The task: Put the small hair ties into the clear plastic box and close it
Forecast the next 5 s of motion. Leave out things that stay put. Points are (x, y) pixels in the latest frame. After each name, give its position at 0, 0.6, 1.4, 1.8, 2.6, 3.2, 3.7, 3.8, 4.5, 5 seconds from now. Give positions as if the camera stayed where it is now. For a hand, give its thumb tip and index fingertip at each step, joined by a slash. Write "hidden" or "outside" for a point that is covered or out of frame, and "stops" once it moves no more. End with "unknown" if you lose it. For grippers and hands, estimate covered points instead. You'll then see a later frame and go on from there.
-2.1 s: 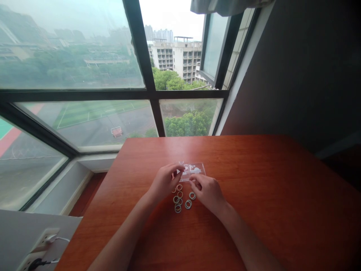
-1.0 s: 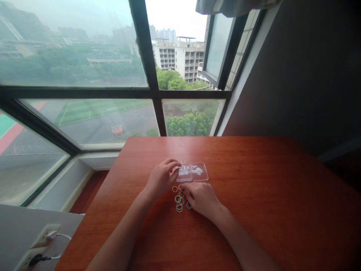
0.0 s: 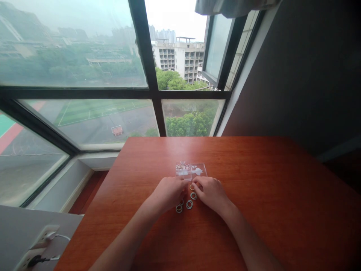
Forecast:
yellow hair tie: (192, 187) (191, 189) (188, 194) stops
pale green hair tie: (193, 195) (193, 195) (193, 195) (193, 195) (193, 197) (189, 186) (180, 177) (180, 177) hidden hidden
left hand: (183, 190)/(184, 192) (183, 176)/(184, 179) (177, 174)/(179, 176) (172, 188)/(174, 193) (168, 189)/(172, 193) (185, 189)/(186, 190) (179, 178)/(179, 180) (178, 177)/(179, 179) (176, 176)/(176, 179) (177, 179)/(178, 182)
right hand: (195, 184)/(194, 187) (195, 186)/(195, 190) (195, 188)/(193, 191) (197, 189)/(195, 191) (195, 194)/(195, 194) (192, 188)/(191, 189) (193, 185)/(192, 186) (193, 186)/(192, 186) (193, 192)/(191, 194) (192, 204)/(190, 203)

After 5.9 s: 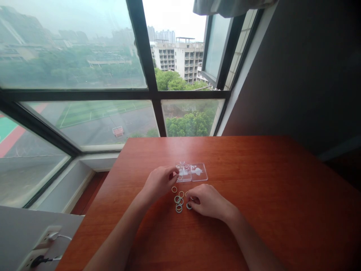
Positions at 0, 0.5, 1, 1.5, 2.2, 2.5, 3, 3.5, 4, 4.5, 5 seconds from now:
pale green hair tie: (190, 202) (189, 183) (178, 176) hidden hidden hidden hidden hidden hidden hidden hidden
pale green hair tie: (189, 206) (189, 206) (189, 206) (189, 206) (189, 203) (190, 184) (189, 182) (177, 177) hidden hidden hidden
left hand: (176, 176)/(178, 177) (186, 183)/(186, 186) (178, 176)/(178, 178) (176, 175)/(176, 177) (178, 176)/(179, 178) (188, 184)/(188, 187) (187, 185)/(188, 188) (175, 177)/(176, 179) (175, 176)/(176, 177) (177, 177)/(180, 178) (182, 180)/(184, 183)
right hand: (193, 202)/(188, 206) (192, 188)/(191, 188) (195, 184)/(193, 185) (193, 191)/(191, 193) (192, 199)/(190, 202) (193, 186)/(191, 185) (193, 184)/(192, 185) (195, 187)/(193, 189) (197, 193)/(194, 194) stops

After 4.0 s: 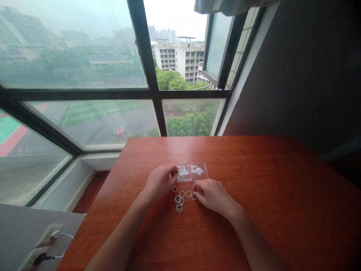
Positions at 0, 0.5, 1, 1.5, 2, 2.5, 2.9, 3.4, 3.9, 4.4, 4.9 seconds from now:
pale green hair tie: (194, 196) (193, 195) (194, 194) (193, 181) (192, 182) (190, 180) (179, 177) hidden hidden hidden hidden
pale green hair tie: (178, 199) (178, 199) (178, 199) (178, 199) (178, 199) (178, 199) (178, 199) (178, 199) (177, 199) (180, 198) (183, 192)
left hand: (175, 175)/(177, 177) (178, 176)/(181, 178) (183, 179)/(185, 182) (190, 184)/(190, 186) (192, 182)/(191, 186) (188, 180)/(187, 183) (176, 173)/(178, 174) (173, 171)/(175, 172) (172, 172)/(173, 174) (173, 174)/(173, 176) (176, 173)/(178, 174)
right hand: (197, 193)/(195, 194) (198, 191)/(196, 193) (197, 191)/(196, 193) (196, 183)/(195, 184) (194, 184)/(194, 185) (193, 182)/(195, 186) (192, 183)/(191, 186) (190, 191)/(188, 194) (183, 202)/(180, 204) (185, 198)/(180, 196) (186, 194)/(184, 196)

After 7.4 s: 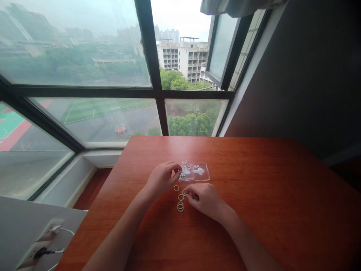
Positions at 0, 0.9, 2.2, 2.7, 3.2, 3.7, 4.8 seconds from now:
pale green hair tie: (180, 208) (180, 208) (182, 204) (192, 181) (183, 175) (182, 176) hidden
left hand: (180, 172)/(181, 174) (180, 176)/(181, 179) (177, 176)/(178, 178) (190, 182)/(190, 184) (180, 175)/(181, 176) (178, 172)/(178, 174) (177, 174)/(176, 175)
right hand: (189, 195)/(187, 197) (188, 197)/(184, 197) (185, 202)/(183, 202) (193, 182)/(193, 183) (195, 181)/(194, 183) (195, 182)/(194, 184) (194, 190)/(192, 192)

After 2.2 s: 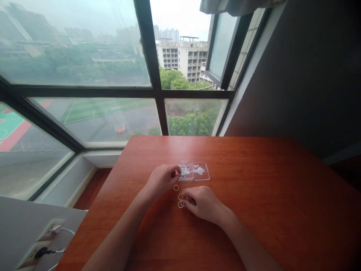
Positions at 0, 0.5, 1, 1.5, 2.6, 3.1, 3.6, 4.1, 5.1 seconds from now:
yellow hair tie: (190, 193) (190, 193) (190, 193) (190, 193) (190, 193) (190, 194) (193, 180) (192, 181) hidden
pale green hair tie: (182, 204) (192, 180) (183, 175) (182, 176) hidden hidden hidden hidden hidden
left hand: (177, 176)/(178, 178) (190, 181)/(190, 184) (180, 174)/(181, 176) (178, 172)/(178, 174) (177, 174)/(176, 174) (177, 171)/(177, 173) (190, 181)/(190, 182) (188, 181)/(190, 184) (173, 177)/(174, 180)
right hand: (185, 201)/(183, 202) (193, 181)/(193, 183) (195, 181)/(194, 183) (195, 182)/(194, 184) (194, 190)/(192, 191) (194, 192)/(193, 194) (196, 182)/(195, 182) (196, 182)/(194, 182) (190, 192)/(189, 194)

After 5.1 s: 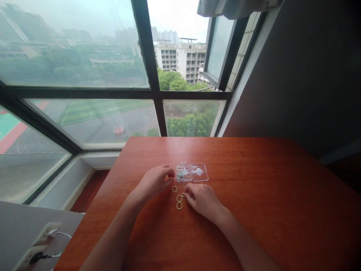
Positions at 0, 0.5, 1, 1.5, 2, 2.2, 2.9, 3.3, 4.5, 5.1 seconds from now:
yellow hair tie: (174, 189) hidden hidden hidden hidden hidden hidden hidden (175, 189) (189, 186)
yellow hair tie: (183, 194) (188, 192) (191, 192) (199, 181) (198, 182) (196, 181) (198, 184) (194, 183) hidden hidden
yellow hair tie: (179, 198) (179, 198) (179, 198) (179, 198) (179, 198) (179, 198) (179, 198) (179, 198) (179, 197) (189, 193)
yellow hair tie: (179, 205) (179, 205) (179, 205) (179, 205) (179, 205) (179, 205) (179, 205) (179, 205) (179, 205) (191, 200)
left hand: (171, 179)/(172, 181) (174, 188)/(176, 189) (179, 187)/(181, 189) (179, 185)/(176, 188) (179, 181)/(180, 183) (183, 181)/(183, 184) (183, 179)/(184, 181) (185, 181)/(186, 183) (176, 171)/(179, 171) (177, 175)/(181, 176)
right hand: (188, 193)/(187, 195) (192, 191)/(191, 193) (194, 189)/(194, 191) (202, 180)/(201, 182) (202, 180)/(200, 182) (198, 180)/(198, 182) (201, 184)/(200, 185) (198, 187)/(195, 188) (181, 203)/(175, 191) (192, 193)/(190, 192)

